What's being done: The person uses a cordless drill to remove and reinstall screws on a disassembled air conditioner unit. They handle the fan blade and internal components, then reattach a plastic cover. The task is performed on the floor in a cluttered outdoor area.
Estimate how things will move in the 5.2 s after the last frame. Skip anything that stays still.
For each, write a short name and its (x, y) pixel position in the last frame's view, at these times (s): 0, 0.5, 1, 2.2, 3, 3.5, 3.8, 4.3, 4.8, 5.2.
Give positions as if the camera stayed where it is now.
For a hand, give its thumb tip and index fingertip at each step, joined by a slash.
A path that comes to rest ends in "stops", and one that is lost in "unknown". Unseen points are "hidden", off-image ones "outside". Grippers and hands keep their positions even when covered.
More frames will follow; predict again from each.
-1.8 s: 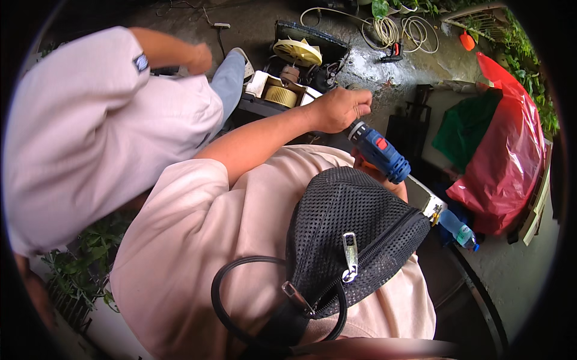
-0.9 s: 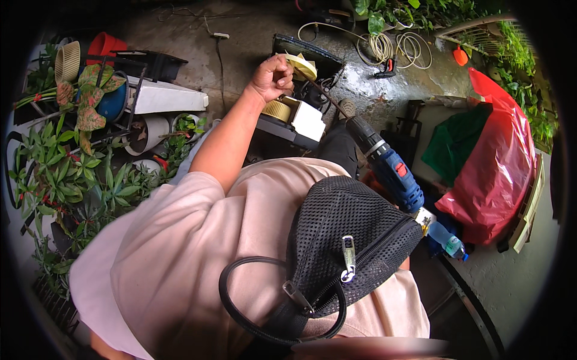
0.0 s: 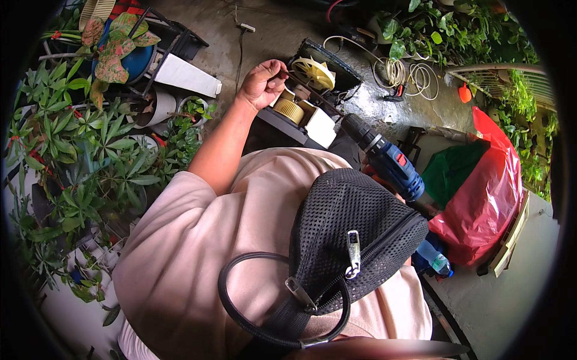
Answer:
blue and orange cordless drill: (393, 166) (351, 127) (311, 88) (321, 86) (323, 84) (328, 88) (331, 91) (330, 96) (332, 94) (323, 93)
left hand: (275, 63)/(282, 69) (277, 82)/(281, 83) (286, 89)/(287, 90) (294, 95)/(293, 96) (292, 93)/(291, 93) (280, 85)/(279, 85) (276, 80)/(276, 81) (275, 77)/(276, 78) (274, 77)/(276, 78) (282, 83)/(282, 85)
right hand: (374, 174)/(371, 158) (347, 135)/(347, 123) (321, 96)/(324, 94) (330, 96)/(332, 95) (331, 95)/(334, 93) (331, 92)/(332, 88) (331, 96)/(330, 88) (331, 104)/(329, 93) (332, 97)/(332, 92) (327, 98)/(331, 94)

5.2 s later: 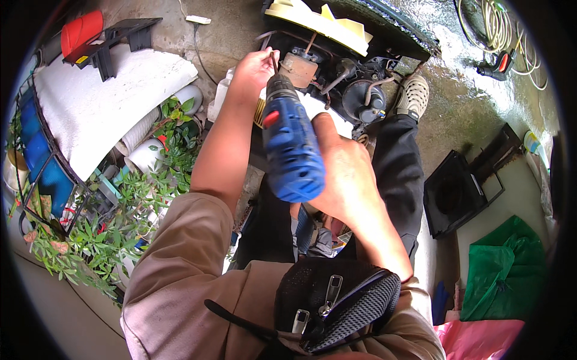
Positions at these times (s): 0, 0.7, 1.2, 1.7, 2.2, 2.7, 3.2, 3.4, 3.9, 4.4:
blue and orange cordless drill: (290, 144) (279, 109) (276, 108) (279, 106) (260, 85) (251, 102) (265, 109) (364, 137) (459, 259) (439, 251)
left hand: (268, 48)/(269, 50) (287, 51)/(287, 54) (287, 52)/(289, 53) (289, 52)/(289, 53) (282, 57)/(282, 55) (284, 56)/(283, 55) (292, 54)/(287, 46) (309, 79)/(289, 48) (313, 76)/(289, 50) (237, 107)/(234, 102)
right hand: (302, 158)/(319, 136) (306, 135)/(319, 112) (305, 137)/(318, 112) (307, 132)/(319, 110) (294, 113)/(306, 98) (287, 123)/(298, 104) (311, 140)/(320, 118) (367, 178)/(372, 146) (430, 286)/(435, 248) (411, 266)/(419, 254)

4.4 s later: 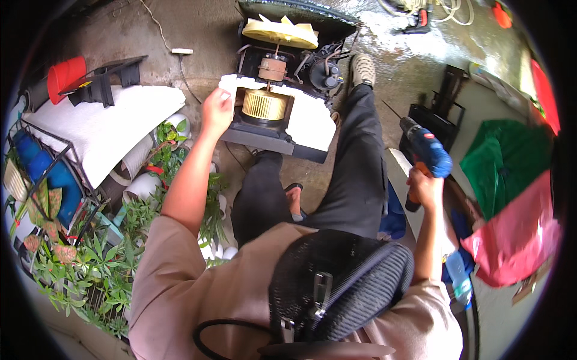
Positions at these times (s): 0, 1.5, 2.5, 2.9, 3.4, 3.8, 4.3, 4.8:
blue and orange cordless drill: (426, 151) (372, 169) (383, 167) (384, 184) (397, 241) (414, 229) (460, 169) (467, 155)
left hand: (233, 100)/(231, 98) (321, 98)/(327, 95) (318, 103)/(316, 101) (270, 149)/(274, 147) (172, 183)/(171, 180) (210, 170)/(209, 167) (272, 190)/(269, 184) (313, 187)/(309, 181)
right hand: (412, 174)/(413, 162) (360, 166)/(358, 167) (369, 166)/(369, 166) (370, 182)/(368, 181) (379, 241)/(381, 239) (397, 231)/(399, 228) (450, 178)/(449, 175) (456, 176)/(456, 167)

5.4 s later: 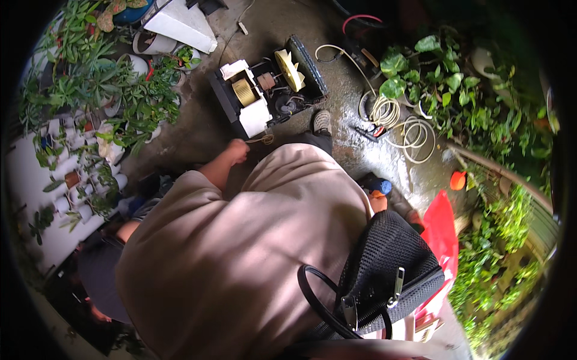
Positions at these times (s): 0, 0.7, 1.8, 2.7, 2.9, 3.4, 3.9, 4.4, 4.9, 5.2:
blue and orange cordless drill: (379, 186) (406, 171) (411, 93) (371, 24) (364, 6) outside outside hidden hidden hidden
pale yellow fan blade: (289, 70) (284, 60) (289, 71) stops
left hand: (248, 148)/(247, 149) (299, 75)/(294, 65) (323, 147)/(321, 151) (307, 168)/(301, 166) (322, 154)/(317, 153) (284, 100)/(280, 100) (256, 55)/(259, 56) (230, 14)/(230, 15) (232, 19)/(236, 19) outside
right hand: (368, 195)/(370, 195) (401, 178)/(400, 181) (413, 110)/(413, 107) (400, 7)/(403, 7) (378, 12)/(380, 12) outside outside unknown

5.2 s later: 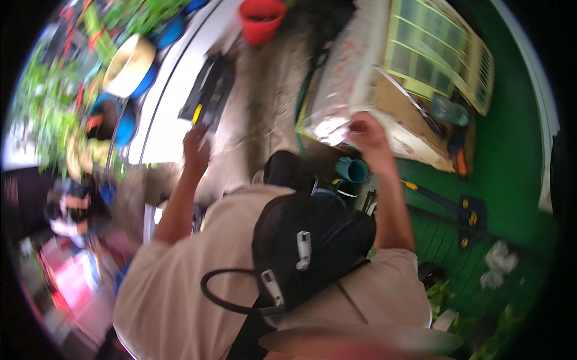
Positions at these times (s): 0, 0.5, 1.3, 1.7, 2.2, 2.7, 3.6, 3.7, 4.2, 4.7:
pale yellow fan blade: (203, 239) (203, 239) (203, 239) (203, 239) (203, 239) (203, 239) (209, 231) (210, 229) (211, 226) (219, 228)
left hand: (207, 144)/(207, 134) (311, 126)/(315, 108) (191, 115)/(174, 115) (149, 215)/(129, 221) (131, 253)/(123, 261) (125, 239)/(118, 243) (210, 267)/(211, 266) (212, 267)/(210, 266) (212, 267)/(210, 266) (220, 270)/(217, 268)
right hand: (357, 133)/(357, 121) (203, 151)/(198, 162) (166, 216)/(168, 222) (174, 288)/(179, 285) (176, 301)/(183, 300) (157, 281)/(173, 285) (204, 202)/(208, 198) (204, 200)/(209, 196) (207, 197)/(209, 193) (217, 200)/(220, 197)

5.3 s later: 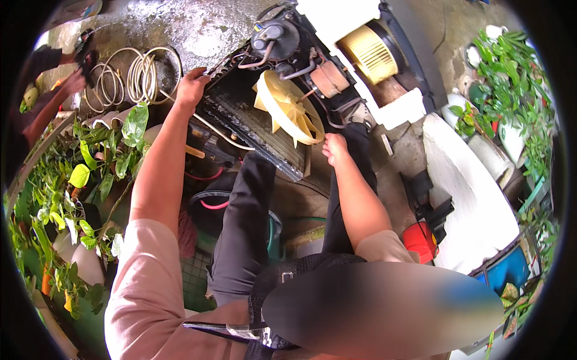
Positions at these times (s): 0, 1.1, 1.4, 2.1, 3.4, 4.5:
left hand: (205, 77)/(204, 69) (288, 131)/(277, 106) (290, 111)/(281, 83) (314, 118)/(307, 90) (338, 94)/(323, 66) (332, 97)/(318, 70)
right hand: (330, 131)/(328, 133) (376, 82)/(372, 55) (406, 94)/(410, 76) (376, 90)/(380, 89) (390, 34)/(413, 2) (390, 31)/(411, 3)

